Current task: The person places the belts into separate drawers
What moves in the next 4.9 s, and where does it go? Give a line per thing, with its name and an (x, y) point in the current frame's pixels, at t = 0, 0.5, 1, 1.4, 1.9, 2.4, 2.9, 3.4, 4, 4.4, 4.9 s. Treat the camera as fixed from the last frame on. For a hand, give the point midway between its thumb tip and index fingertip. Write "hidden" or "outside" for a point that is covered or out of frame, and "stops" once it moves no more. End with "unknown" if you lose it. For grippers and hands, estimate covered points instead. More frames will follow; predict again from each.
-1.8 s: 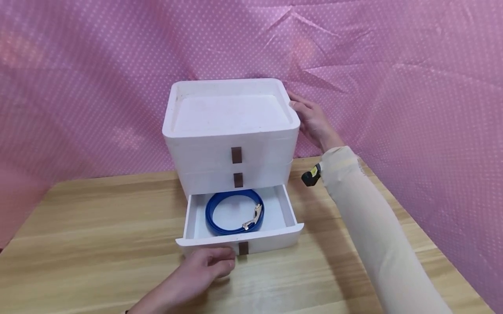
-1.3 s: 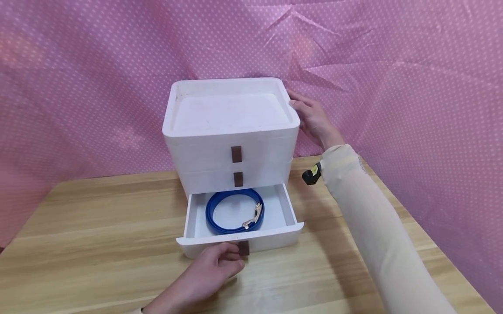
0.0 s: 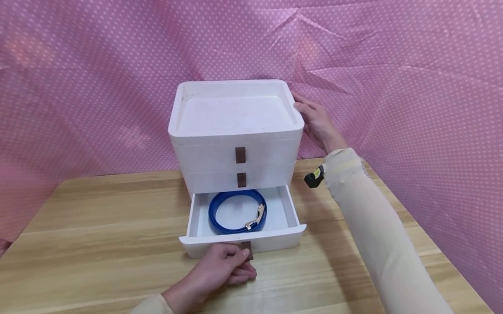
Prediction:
white plastic drawer with brown pull tab: (243, 238) (243, 238) (242, 238) (242, 237) (243, 235) (243, 231) (243, 227) (243, 224) (243, 222) (242, 219) (242, 216)
left hand: (248, 257) (247, 256) (245, 258) (246, 256) (246, 254) (246, 248) (245, 242) (245, 239) (246, 236) (245, 232) (245, 230)

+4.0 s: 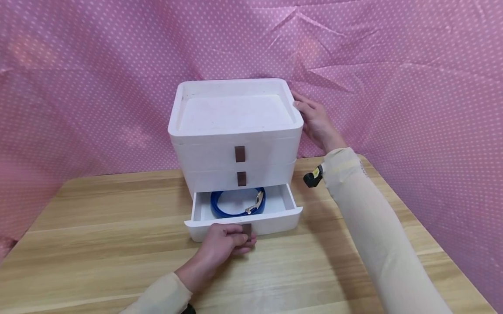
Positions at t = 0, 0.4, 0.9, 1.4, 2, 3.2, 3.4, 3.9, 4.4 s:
white plastic drawer with brown pull tab: (244, 221) (243, 218) (242, 216) (241, 213) (241, 212) (241, 208) stops
left hand: (246, 235) (245, 231) (245, 229) (243, 228) (243, 226) (243, 220) stops

